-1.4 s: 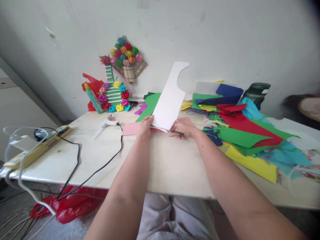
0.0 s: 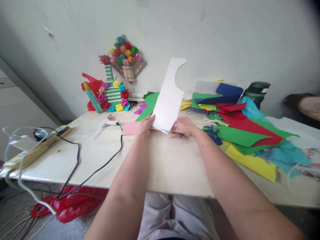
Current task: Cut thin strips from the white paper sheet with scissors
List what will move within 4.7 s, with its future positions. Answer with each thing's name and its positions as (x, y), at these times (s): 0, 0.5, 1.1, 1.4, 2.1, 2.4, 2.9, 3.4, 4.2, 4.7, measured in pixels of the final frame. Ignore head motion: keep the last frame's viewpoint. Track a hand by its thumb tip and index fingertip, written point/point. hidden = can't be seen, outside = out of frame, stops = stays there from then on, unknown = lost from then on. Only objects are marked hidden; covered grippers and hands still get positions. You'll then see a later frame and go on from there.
white paper sheet: (169, 97) (168, 97) (167, 96) (166, 97) (167, 97) (167, 97) (167, 97) (167, 97) (157, 94) (166, 98)
left hand: (156, 115)/(155, 118) (155, 115)/(155, 118) (154, 114)/(153, 117) (155, 115)/(154, 117) (155, 115)/(154, 117) (155, 114)/(154, 117) (154, 114)/(154, 117) (155, 114)/(154, 117) (149, 113)/(150, 114) (154, 114)/(153, 117)

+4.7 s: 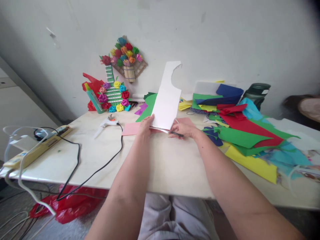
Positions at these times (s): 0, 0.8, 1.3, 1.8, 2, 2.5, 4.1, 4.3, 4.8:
white paper sheet: (166, 99) (166, 100) (148, 101) (151, 109) (150, 111) stops
black-handled scissors: (170, 132) (170, 132) (179, 125) (187, 123) (188, 123) (191, 124) stops
thin white paper strip: hidden (160, 134) (160, 134) (160, 134) (160, 134) (161, 132) (167, 123) stops
left hand: (154, 115)/(154, 117) (154, 115)/(154, 117) (146, 113)/(147, 114) (148, 115)/(149, 116) (148, 116)/(148, 116) (150, 119)/(148, 117) (165, 115)/(167, 119) stops
right hand: (168, 137)/(170, 136) (168, 138)/(170, 136) (176, 128)/(176, 127) (186, 125)/(190, 123) (178, 122)/(179, 123) (171, 135)/(172, 136) (166, 123)/(170, 129) (165, 124)/(171, 130) (167, 122)/(168, 127)

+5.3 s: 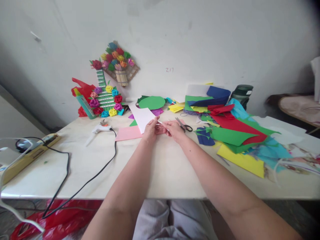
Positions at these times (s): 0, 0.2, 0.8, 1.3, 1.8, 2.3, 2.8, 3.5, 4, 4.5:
left hand: (158, 117)/(159, 117) (158, 118)/(157, 120) (157, 119)/(157, 121) (158, 119)/(158, 122) (157, 119)/(158, 123) (156, 120)/(155, 123) (156, 119)/(156, 122) (155, 117)/(156, 121) (153, 117)/(153, 121) (153, 116)/(153, 121)

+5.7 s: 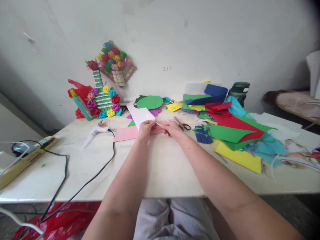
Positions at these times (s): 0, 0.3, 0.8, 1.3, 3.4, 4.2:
thin white paper strip: (158, 124) (159, 124) (157, 123) (156, 124) (171, 124) (171, 124)
left hand: (157, 119)/(155, 124) (156, 119)/(153, 123) (152, 117)/(152, 120) (147, 116)/(149, 119) (142, 119)/(141, 119) (145, 127)/(135, 123)
right hand: (158, 124)/(163, 129) (160, 122)/(161, 127) (160, 126)/(164, 130) (160, 126)/(162, 129) (179, 121)/(180, 120) (179, 127)/(182, 123)

